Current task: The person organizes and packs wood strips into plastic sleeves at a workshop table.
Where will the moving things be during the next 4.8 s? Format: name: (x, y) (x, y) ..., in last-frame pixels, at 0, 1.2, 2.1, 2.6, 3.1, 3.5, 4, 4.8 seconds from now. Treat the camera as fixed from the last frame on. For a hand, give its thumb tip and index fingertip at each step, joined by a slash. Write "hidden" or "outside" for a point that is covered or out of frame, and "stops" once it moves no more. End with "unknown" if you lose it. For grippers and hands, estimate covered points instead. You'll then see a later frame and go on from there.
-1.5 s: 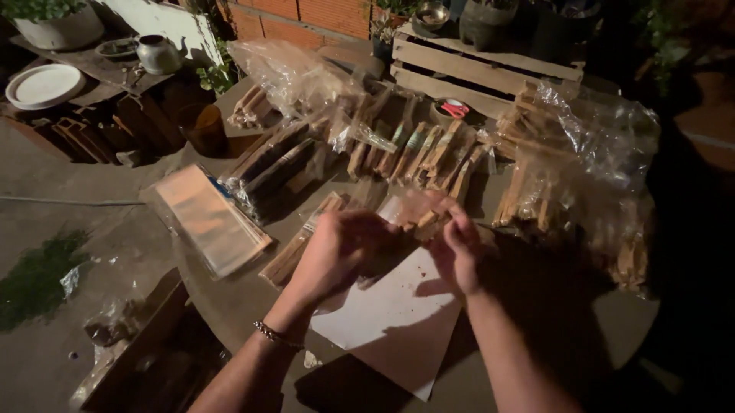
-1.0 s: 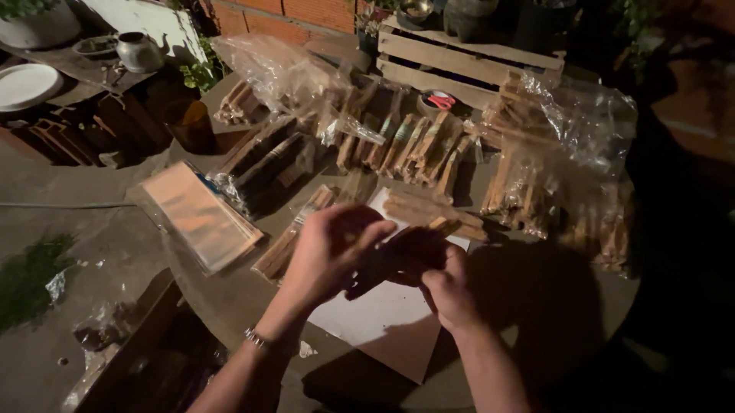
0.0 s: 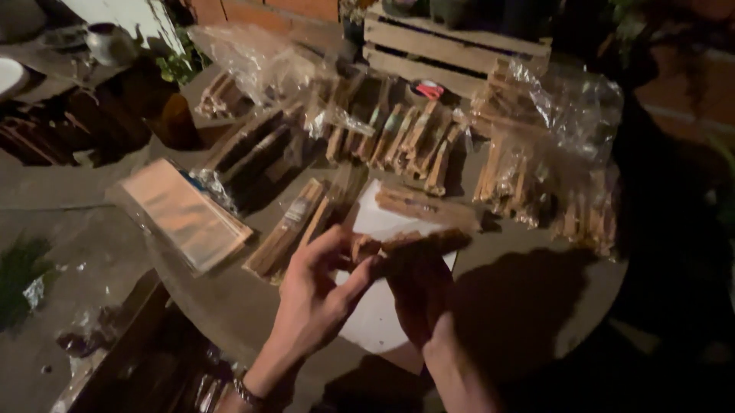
clear plastic sleeve of broken wood strips: (410, 247) (404, 251) (428, 254) (433, 253) (446, 245) (459, 244) (477, 239) (444, 232)
left hand: (378, 252)/(360, 272) (372, 250)/(360, 252) (377, 254)/(376, 261) (387, 254)/(380, 251) (407, 249)/(402, 251) (418, 251)/(422, 254) (432, 258)/(420, 235) (407, 245)/(390, 255)
right hand: (417, 249)/(408, 235) (494, 251)/(419, 220) (455, 246)/(438, 234) (456, 248)/(443, 243) (449, 250)/(443, 241) (432, 258)/(430, 237) (435, 241)/(431, 241) (437, 239)/(435, 213)

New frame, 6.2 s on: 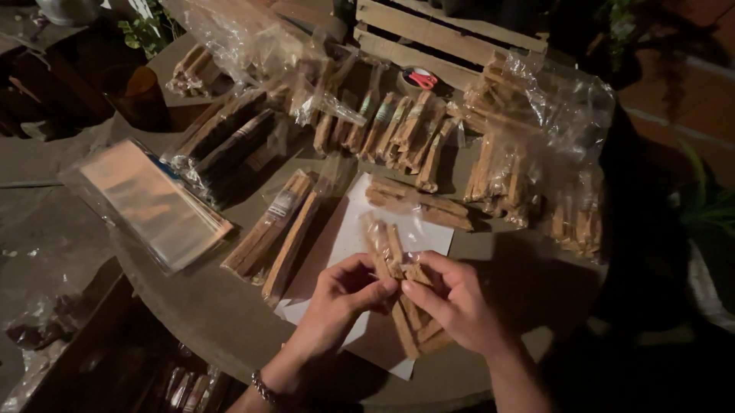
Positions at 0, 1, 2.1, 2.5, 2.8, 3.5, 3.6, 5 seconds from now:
clear plastic sleeve of broken wood strips: (404, 281) (386, 282) (444, 267) (433, 264) (430, 260) (436, 271) (437, 271) (431, 276)
left hand: (394, 284)/(392, 281) (378, 275)/(374, 263) (374, 295)/(368, 243) (379, 280)/(377, 253) (383, 274)/(384, 258) (395, 280)/(389, 272) (394, 279)/(392, 267) (395, 292)/(393, 272)
right hand: (403, 287)/(396, 281) (445, 311)/(443, 268) (487, 285)/(485, 285) (478, 274)/(476, 267) (512, 263)/(498, 270) (473, 277)/(478, 272) (477, 275)/(472, 273) (458, 279)/(456, 264)

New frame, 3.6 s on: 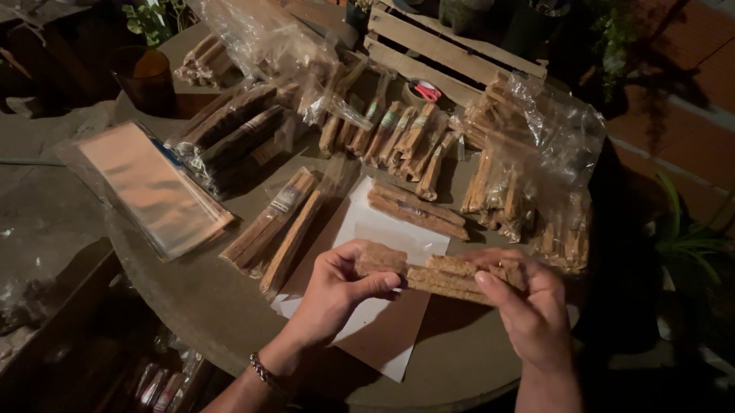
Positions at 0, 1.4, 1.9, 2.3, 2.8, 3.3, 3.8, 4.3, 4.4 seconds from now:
clear plastic sleeve of broken wood strips: (441, 274) (434, 279) (422, 277) (426, 274) (426, 280) (428, 279) (427, 285) (418, 270) (419, 271)
left hand: (398, 279)/(397, 268) (400, 291)/(397, 272) (390, 269)/(387, 262) (389, 266)/(387, 260) (384, 257)/(393, 269) (366, 244)/(393, 253) (351, 250)/(389, 251) (395, 282)/(391, 272) (394, 282)/(392, 270)
right hand: (479, 281)/(474, 278) (458, 284)/(457, 269) (475, 299)/(481, 271) (470, 308)/(474, 281) (468, 299)/(471, 277) (470, 301)/(475, 265) (472, 288)/(486, 263) (476, 287)/(488, 251) (511, 282)/(494, 251)

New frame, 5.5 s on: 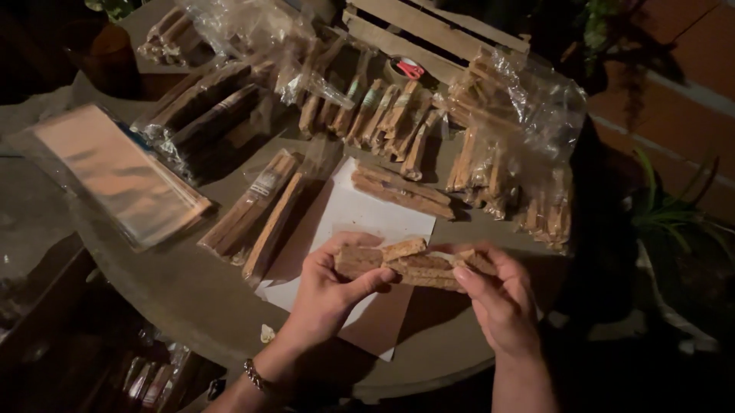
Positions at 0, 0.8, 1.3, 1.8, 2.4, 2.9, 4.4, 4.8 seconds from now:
clear plastic sleeve of broken wood strips: (413, 265) (410, 270) (414, 273) (421, 277) (422, 277) (433, 272) (444, 268) (438, 267)
left hand: (389, 276)/(380, 250) (384, 267)/(386, 264) (399, 283)/(394, 265) (401, 271)/(377, 295) (401, 280)/(401, 273) (417, 263)/(420, 254) (424, 244)/(421, 253) (423, 259)/(416, 248)
right hand: (460, 271)/(449, 252) (444, 274)/(446, 267) (442, 275)/(443, 272) (450, 282)/(449, 279) (446, 278)/(454, 277) (452, 280)/(448, 272) (457, 281)/(458, 264) (453, 278)/(465, 262)

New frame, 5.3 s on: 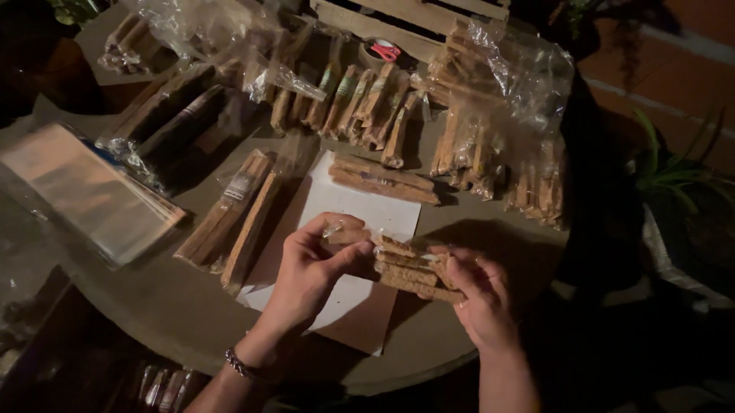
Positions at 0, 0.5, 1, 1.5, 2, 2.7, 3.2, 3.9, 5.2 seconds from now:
clear plastic sleeve of broken wood strips: (402, 262) (407, 272) (394, 269) (392, 268) (382, 266) (392, 260) (387, 274) (390, 267) (411, 269)
left hand: (370, 244)/(364, 237) (373, 256)/(372, 262) (365, 254)/(363, 250) (334, 241)/(348, 247) (314, 239)/(326, 259) (300, 239)/(299, 179) (377, 277)/(380, 269) (385, 268)/(388, 272) (397, 261)/(396, 242)
right hand: (454, 263)/(450, 259) (463, 249)/(439, 246) (458, 251)/(441, 245) (464, 259)/(444, 248) (455, 262)/(436, 259) (462, 264)/(448, 255) (453, 285)/(440, 275) (450, 288)/(441, 265) (477, 276)/(453, 264)

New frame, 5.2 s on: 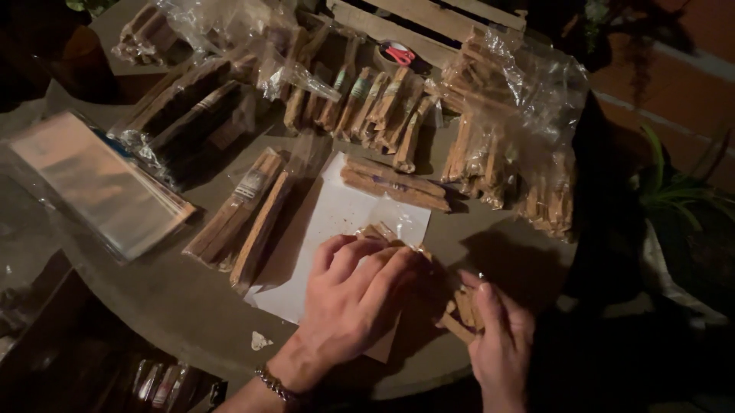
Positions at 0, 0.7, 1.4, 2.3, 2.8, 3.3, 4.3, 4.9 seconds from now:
clear plastic sleeve of broken wood strips: (419, 279) (435, 279) (424, 267) (408, 261) (399, 257) (393, 257) (383, 254) (385, 246)
left hand: (408, 272)/(408, 252) (321, 208)/(292, 191) (392, 299)/(380, 267) (413, 276)/(416, 275) (408, 274)/(410, 269) (407, 273)/(411, 264) (399, 272)/(400, 273) (410, 264)/(403, 259)
right hand: (484, 288)/(459, 274) (500, 285)/(475, 278) (496, 266)/(472, 256) (453, 287)/(457, 279) (444, 288)/(450, 270) (441, 277)/(441, 274) (445, 290)/(442, 265) (430, 265)/(435, 251)

